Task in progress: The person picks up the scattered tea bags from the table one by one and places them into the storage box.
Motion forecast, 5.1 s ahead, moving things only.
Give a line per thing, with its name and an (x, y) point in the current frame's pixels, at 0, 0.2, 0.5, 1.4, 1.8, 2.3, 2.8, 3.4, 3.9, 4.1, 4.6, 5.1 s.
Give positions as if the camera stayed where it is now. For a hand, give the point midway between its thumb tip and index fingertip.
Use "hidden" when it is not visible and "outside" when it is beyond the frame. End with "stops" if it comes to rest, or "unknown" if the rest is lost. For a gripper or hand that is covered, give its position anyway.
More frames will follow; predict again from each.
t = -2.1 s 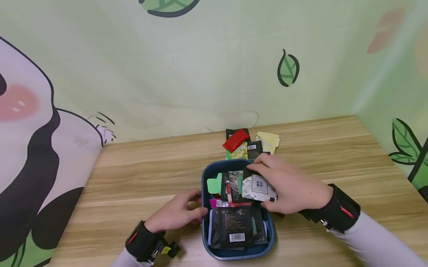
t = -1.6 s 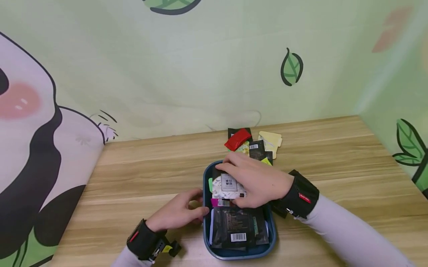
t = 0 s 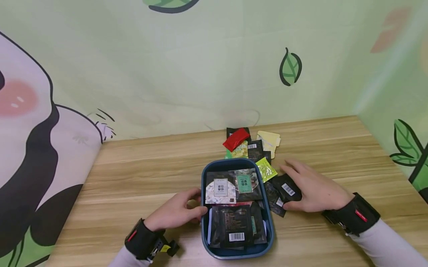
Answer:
black tea bag with barcode: (286, 188) (286, 189) (287, 189) (289, 188) (276, 184) (250, 211) (244, 226) (248, 228) stops
black tea bag with barcode: hidden hidden hidden hidden hidden (293, 182) (293, 182) (293, 182) (288, 187) stops
right hand: (273, 180) (275, 181) (276, 183) (279, 183) (264, 176) (237, 203) (232, 221) (249, 205) (273, 180) (275, 182) (276, 182) (280, 186)

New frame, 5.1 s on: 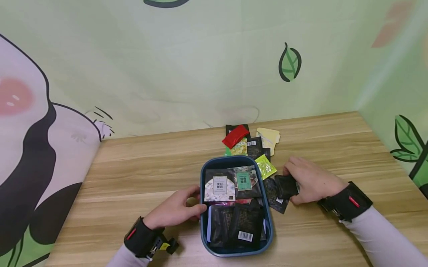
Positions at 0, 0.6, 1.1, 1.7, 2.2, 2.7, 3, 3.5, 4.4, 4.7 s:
black tea bag with barcode: (286, 186) (288, 185) (279, 181) (239, 184) stops
right hand: (279, 183) (280, 183) (271, 177) (233, 180) (226, 180) (245, 154) (253, 148) (248, 166) (262, 168) (263, 169)

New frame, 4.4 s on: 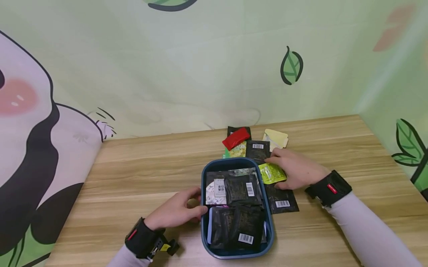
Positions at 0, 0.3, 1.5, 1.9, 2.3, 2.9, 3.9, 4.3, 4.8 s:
lime green tea bag: (272, 174) (272, 175) (274, 177) (278, 169) (259, 196) (247, 231) (249, 238) stops
right hand: (263, 170) (264, 171) (269, 173) (271, 167) (253, 190) (238, 218) (264, 185) (265, 191) (267, 192)

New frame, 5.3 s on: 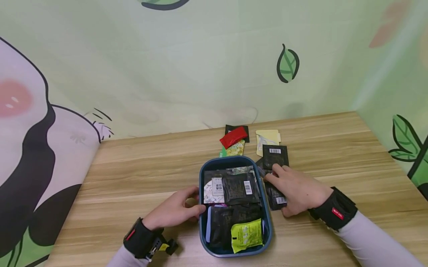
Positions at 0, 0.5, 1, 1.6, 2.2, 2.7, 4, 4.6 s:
black tea bag with barcode: (275, 195) (276, 179) (252, 210) (247, 230) stops
right hand: (266, 190) (265, 178) (239, 204) (229, 215) (251, 162) (257, 157) (262, 156) (257, 155)

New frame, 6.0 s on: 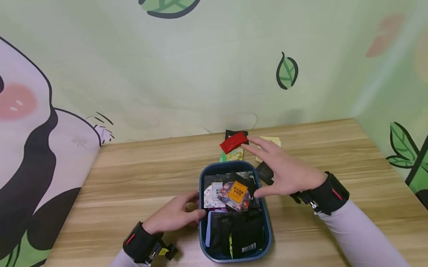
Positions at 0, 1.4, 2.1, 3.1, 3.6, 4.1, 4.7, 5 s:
dark gray tea bag with barcode: (265, 173) (264, 172) (266, 170) (237, 193) stops
pale yellow packet: (271, 142) (271, 142) (271, 142) (271, 142) (271, 142) (271, 142) (271, 142) (261, 149)
right hand: (244, 167) (258, 172) (261, 168) (225, 191) (220, 192) (231, 164) (252, 146) (252, 146)

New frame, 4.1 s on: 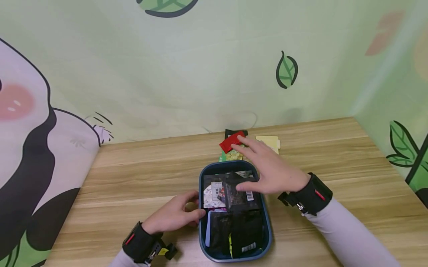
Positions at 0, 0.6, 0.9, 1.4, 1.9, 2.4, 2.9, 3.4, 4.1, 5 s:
pale yellow packet: (270, 144) (270, 144) (261, 149) (261, 149) (262, 150) (262, 152) (241, 165) (227, 187) (233, 193) (233, 193)
right hand: (231, 163) (252, 145) (251, 146) (255, 146) (258, 149) (257, 153) (238, 165) (225, 188) (225, 166) (220, 152)

